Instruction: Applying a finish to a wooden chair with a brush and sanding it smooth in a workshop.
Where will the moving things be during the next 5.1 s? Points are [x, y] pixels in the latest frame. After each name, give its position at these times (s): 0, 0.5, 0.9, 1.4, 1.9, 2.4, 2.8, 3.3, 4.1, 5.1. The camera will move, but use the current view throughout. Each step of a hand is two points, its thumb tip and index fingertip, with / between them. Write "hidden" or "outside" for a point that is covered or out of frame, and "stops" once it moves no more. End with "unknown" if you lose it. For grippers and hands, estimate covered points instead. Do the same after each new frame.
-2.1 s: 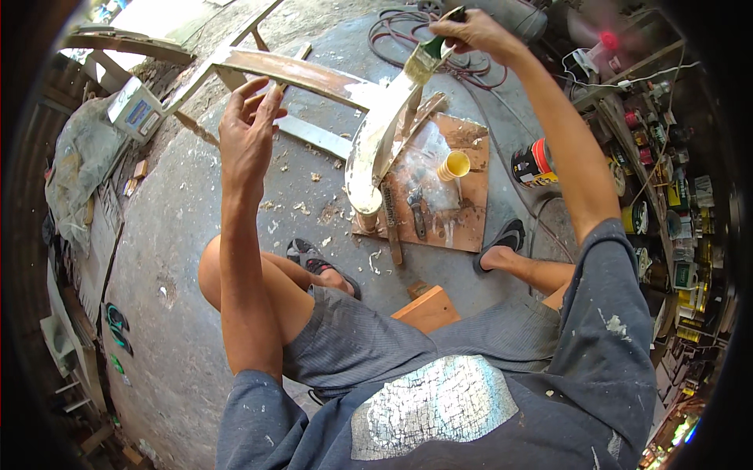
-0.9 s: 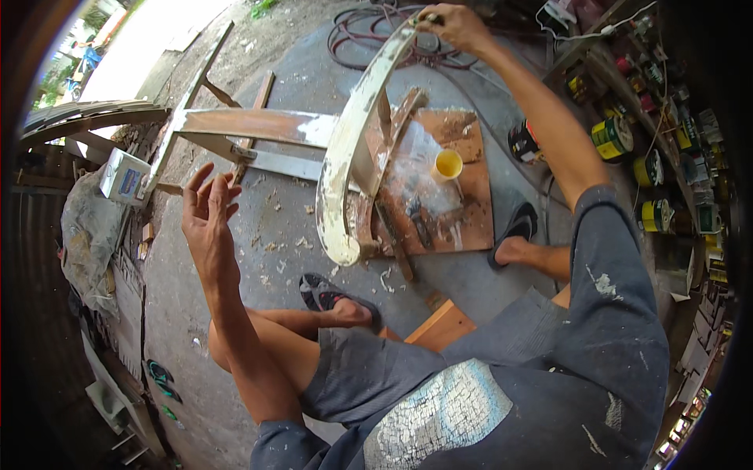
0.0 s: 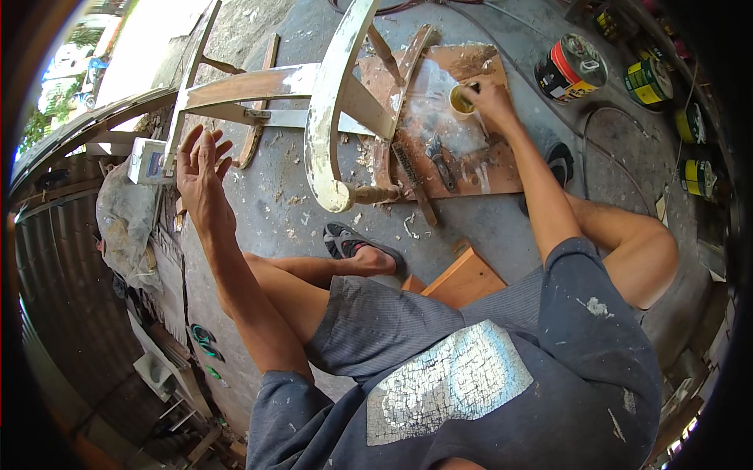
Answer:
green-handled paintbrush: [469, 90] [493, 106] [429, 28] [409, 55] outside outside outside outside [476, 83] [503, 97]
left hand: [207, 133]/[204, 126] [211, 123]/[208, 116] [213, 124]/[208, 117] [213, 124]/[208, 117] [216, 131]/[212, 123] [220, 128]/[215, 120] [222, 130]/[212, 125] [219, 128]/[212, 121] [176, 135]/[176, 128] [210, 115]/[206, 109]
right hand: [463, 90]/[473, 88] [529, 116]/[516, 119] [463, 42]/[454, 40] [447, 54]/[434, 52] outside outside outside [432, 10]/[423, 2] [488, 79]/[487, 76] [537, 93]/[527, 102]

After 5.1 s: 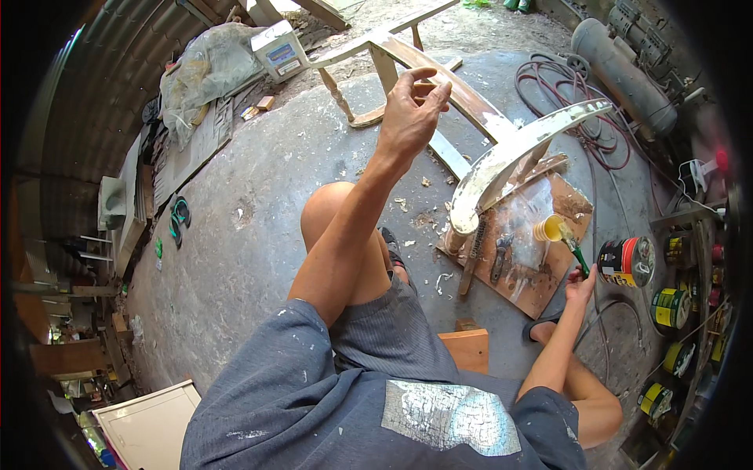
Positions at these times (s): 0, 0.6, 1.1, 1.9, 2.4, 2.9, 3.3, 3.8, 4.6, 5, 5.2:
green-handled paintbrush: [572, 244] [528, 196] [531, 193] [514, 213] [515, 241] [493, 276] [568, 252] [553, 218] [569, 234] stops
wooden-handled wire brush: [473, 255] [473, 255] [473, 255] [473, 255] [473, 255] [473, 255] [473, 255] [473, 255] [459, 245] [495, 277] [502, 283]
left hand: [452, 86]/[436, 74] [428, 78]/[417, 69] [434, 79]/[423, 69] [432, 75]/[421, 65] [435, 76]/[425, 67] [429, 74]/[421, 65] [429, 75]/[418, 66] [415, 80]/[406, 74] [462, 280]/[445, 267] [479, 303]/[471, 291] [478, 307]/[470, 293]
right hand: [595, 260]/[583, 260] [564, 212]/[553, 206] [549, 215]/[545, 205] [547, 218]/[533, 211] [538, 267]/[529, 256] [517, 300]/[510, 286] [580, 260]/[578, 257] [551, 219]/[554, 216] [591, 237]/[582, 242] [592, 234]/[585, 238] [593, 233]/[585, 235]

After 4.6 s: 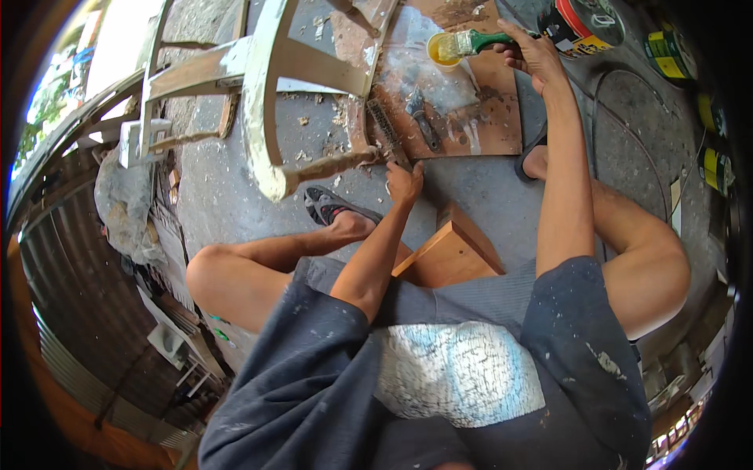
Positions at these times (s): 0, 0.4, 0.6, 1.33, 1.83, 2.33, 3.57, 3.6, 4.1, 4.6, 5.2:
wooden chair frame: [221, 65] [221, 65] [221, 65] [213, 65] [225, 57] [159, 79] [147, 89] [148, 89] [139, 93] [136, 85] [155, 118]
green-handled paintbrush: [474, 42] [471, 37] [470, 35] [494, 29] [495, 47] [440, 56] [398, 74] [400, 75] [412, 62] [395, 36] [367, 134]
wooden-handled wire brush: [389, 136] [445, 139] [455, 143] [450, 154] stops
left hand: [420, 166]/[396, 165] [453, 175]/[435, 170] [453, 183]/[435, 173] [227, 88]/[264, 61] [207, 71]/[245, 51] [121, 117]/[159, 65] [117, 117]/[162, 60] [117, 117]/[162, 61] [102, 123]/[145, 60] [112, 125]/[134, 74] [118, 161]/[135, 114]
right hand: [503, 26]/[501, 39] [500, 22]/[499, 31] [500, 20]/[496, 28] [544, 21]/[532, 37] [548, 49]/[534, 58] [490, 51]/[478, 60] [388, 53]/[388, 28] [390, 56]/[394, 39] [440, 49]/[440, 57] [429, 37]/[427, 35] [393, 119]/[391, 112]

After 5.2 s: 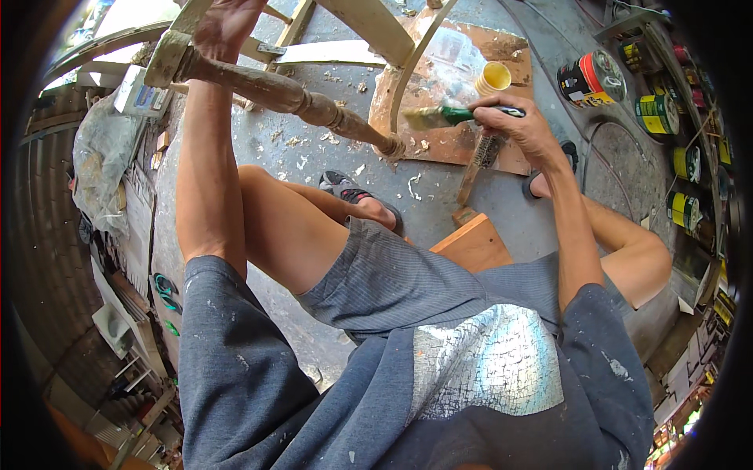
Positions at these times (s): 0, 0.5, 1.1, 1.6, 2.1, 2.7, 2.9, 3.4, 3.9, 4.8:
wooden chair frame: [235, 23] [242, 14] [260, 5] [260, 7] [268, 0] outside outside outside stops
green-handled paintbrush: [451, 115] [426, 110] [451, 131] [430, 162] [460, 121] [496, 74] [497, 76] [518, 68] [501, 7] outside
left hand: [159, 57]/[214, 11] [167, 35]/outside [185, 7]/outside outside outside outside outside [154, 14]/outside [153, 16]/outside [156, 15]/outside
right hand: [481, 108]/[475, 104] [456, 92]/[448, 94] [475, 147]/[467, 141] [458, 169]/[454, 163] [484, 133]/[478, 130] [488, 73]/[494, 70] [496, 71]/[501, 71] [553, 77]/[540, 79] [522, 23]/[515, 21] outside

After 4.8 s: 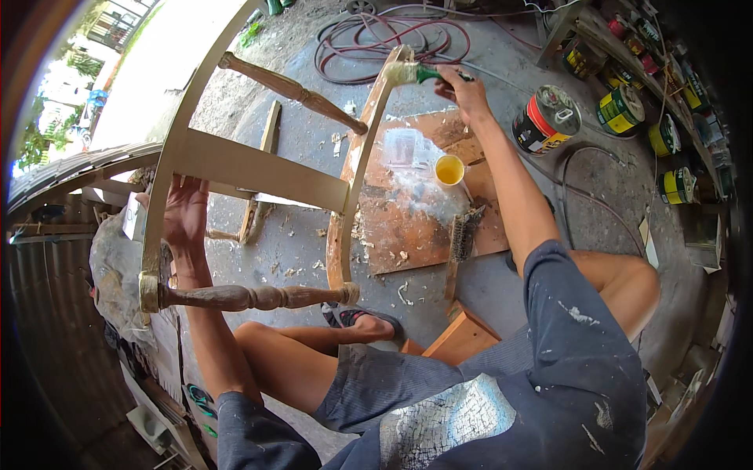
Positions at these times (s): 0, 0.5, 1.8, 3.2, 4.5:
wooden chair frame: [212, 162] [215, 160] [205, 164] [214, 155] [244, 149]
green-handled paintbrush: [421, 73] [404, 93] [420, 69] outside [533, 125]
left hand: [136, 196]/[169, 157] [137, 194]/[168, 155] [144, 195]/[185, 158] [168, 189]/[228, 153] [195, 171]/[254, 151]
right hand: [443, 68]/[438, 70] [403, 104]/[409, 95] [416, 73]/[421, 66] outside [536, 128]/[536, 120]

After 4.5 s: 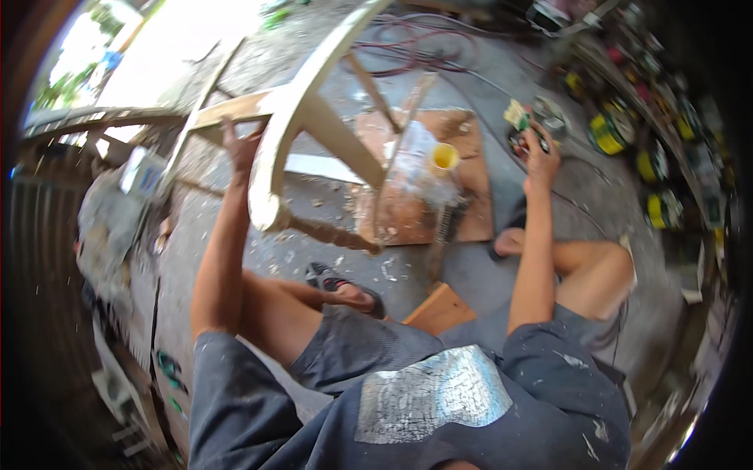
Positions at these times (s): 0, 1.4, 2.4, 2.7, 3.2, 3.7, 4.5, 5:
wooden chair frame: [268, 106] [321, 121] [312, 116] [310, 118] [309, 120] [305, 114] [289, 122] [282, 129]
dark-handled metal scraper: hidden [470, 209] [471, 205] [473, 204] [483, 203] [503, 203] [354, 39] [225, 112]
left hand: [219, 116]/[275, 111] [293, 122]/[340, 132] [296, 128]/[333, 140] [299, 127]/[335, 139] [303, 125]/[336, 136] [303, 116]/[329, 124] [316, 110]/[301, 108] [301, 141]/[295, 143]
right hand: [529, 128]/[529, 122] [464, 217]/[472, 222] [465, 215]/[467, 223] [467, 214]/[470, 219] [475, 211]/[486, 210] [492, 199]/[504, 198] [360, 48]/[357, 36] [237, 105]/[233, 104]

